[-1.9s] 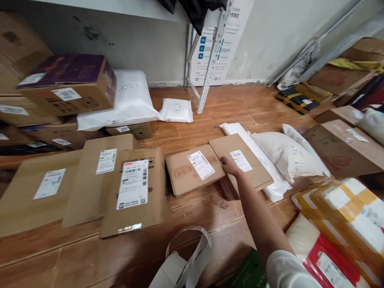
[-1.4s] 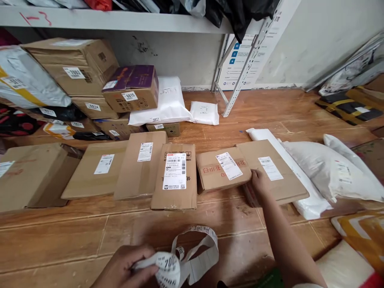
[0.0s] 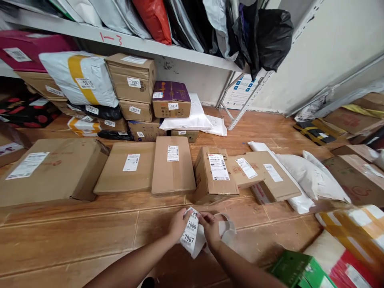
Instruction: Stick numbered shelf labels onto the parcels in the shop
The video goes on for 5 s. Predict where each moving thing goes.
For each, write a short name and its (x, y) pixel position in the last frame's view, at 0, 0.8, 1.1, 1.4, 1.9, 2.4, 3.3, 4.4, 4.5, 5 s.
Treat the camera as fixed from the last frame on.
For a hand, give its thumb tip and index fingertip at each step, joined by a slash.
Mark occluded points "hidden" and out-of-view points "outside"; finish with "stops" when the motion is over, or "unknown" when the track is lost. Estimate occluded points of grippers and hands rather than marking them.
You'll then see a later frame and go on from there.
long strip of numbered labels: (191, 232) (201, 230) (185, 215) (179, 210) (169, 213) (161, 219) (165, 230) (96, 247) (91, 246) (79, 268)
left hand: (194, 212)/(190, 218) (199, 218)/(196, 222) (183, 197)/(183, 202) (176, 199)/(174, 202) (169, 197)/(169, 202) (162, 205)/(165, 207) (162, 215)/(157, 224) (105, 220)/(105, 226) (100, 218)/(102, 226) (88, 240)/(87, 246)
right hand: (199, 214)/(200, 216) (226, 180)/(235, 176) (186, 201)/(185, 201) (176, 196)/(178, 196) (170, 198)/(172, 199) (165, 204)/(166, 204) (180, 190)/(181, 192) (104, 218)/(106, 220) (101, 216)/(102, 219) (122, 192)/(124, 193)

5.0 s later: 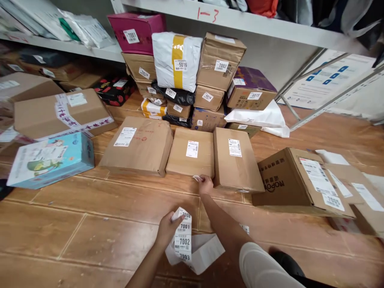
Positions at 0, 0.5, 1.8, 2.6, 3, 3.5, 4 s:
long strip of numbered labels: (184, 238) (184, 238) hidden outside outside outside outside

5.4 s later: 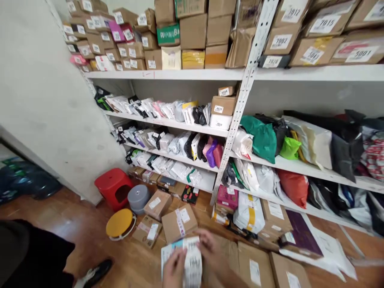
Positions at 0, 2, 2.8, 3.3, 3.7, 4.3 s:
long strip of numbered labels: (191, 262) (217, 141) (200, 117) (169, 100) (156, 83) (156, 75)
left hand: (189, 247)/(189, 251) (187, 156)/(188, 154) (195, 99)/(194, 104) (172, 79)/(170, 84) (156, 62)/(158, 68) (152, 42)/(155, 46)
right hand: (197, 242)/(195, 235) (218, 120)/(219, 120) (198, 96)/(197, 97) (170, 54)/(170, 54) (160, 53)/(160, 53) (153, 40)/(154, 41)

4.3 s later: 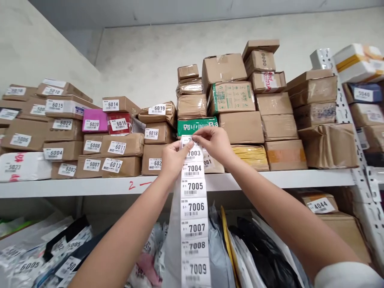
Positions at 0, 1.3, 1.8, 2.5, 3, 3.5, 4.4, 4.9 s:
long strip of numbered labels: (194, 210) (183, 189) (183, 182) (177, 179) (175, 175) (182, 166) (176, 177) (213, 186)
small taped cardboard parcel: (188, 72) (188, 72) (188, 72) (188, 72) (188, 72) (188, 72) (180, 69) (215, 115)
number label 7002: (187, 141) (197, 129) stops
number label 7004: hidden hidden (185, 120) (187, 88) stops
left hand: (193, 141)/(191, 147) (182, 132)/(182, 139) (178, 122)/(177, 131) (180, 135)/(178, 139) (168, 126)/(172, 127) (172, 120)/(169, 132) (175, 141)/(168, 151) (201, 132)/(200, 112)
right hand: (192, 138)/(192, 140) (189, 105)/(187, 97) (180, 123)/(181, 120) (188, 84)/(188, 85) (171, 113)/(174, 113) (175, 105)/(176, 106) (174, 70)/(187, 55) (200, 130)/(222, 90)

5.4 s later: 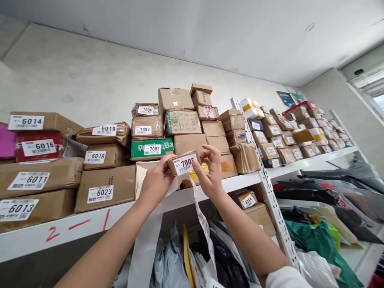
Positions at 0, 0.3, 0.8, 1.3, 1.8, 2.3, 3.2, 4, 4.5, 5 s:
long strip of numbered labels: (204, 226) (197, 230) (181, 260) (188, 259) (160, 225) (136, 215) (247, 244) (252, 247) (230, 230) (247, 245)
small taped cardboard parcel: (184, 164) (181, 170) (175, 189) (174, 190) (157, 95) (146, 98) stops
number label 7006: hidden hidden hidden hidden hidden hidden (227, 216) (206, 172) stops
left hand: (175, 169)/(177, 157) (170, 179)/(174, 164) (169, 194)/(172, 179) (166, 194)/(169, 179) (152, 193)/(137, 166) (132, 199)/(124, 182) (231, 218)/(227, 212) (233, 210)/(232, 219) (218, 189)/(213, 192) (220, 188)/(216, 191)
right hand: (193, 163)/(202, 147) (189, 187)/(196, 170) (178, 219)/(178, 222) unknown

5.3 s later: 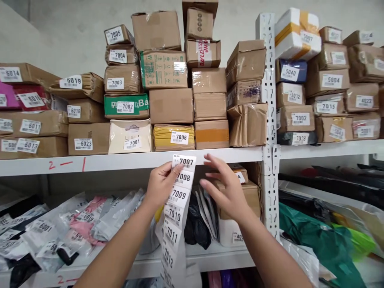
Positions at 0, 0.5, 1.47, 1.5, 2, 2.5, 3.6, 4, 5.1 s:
long strip of numbered labels: (176, 214) (179, 194) (170, 166) (172, 159) (148, 164) (156, 151) (125, 164) (161, 189) (206, 197)
number label 7007: hidden (172, 131) (175, 117) (175, 117) (177, 110) stops
number label 7008: hidden hidden (170, 101) (169, 96) (170, 75) stops
number label 7009: hidden hidden hidden hidden hidden (157, 84) (154, 39) (159, 36) (159, 36)
number label 7010: hidden hidden hidden hidden hidden hidden hidden (167, 142) (209, 132)
left hand: (182, 166)/(183, 169) (170, 128)/(169, 137) (163, 105)/(162, 110) (163, 106)/(163, 111) (144, 106)/(148, 110) (143, 100)/(137, 112) (121, 115)/(116, 127) (161, 145)/(164, 145) (197, 152)/(203, 156)
right hand: (203, 186)/(202, 166) (173, 123)/(173, 124) (160, 92)/(162, 93) (160, 86)/(162, 87) (148, 79)/(156, 78) (147, 75)/(150, 77) (149, 43)/(147, 43) (162, 142)/(158, 136) (207, 143)/(208, 137)

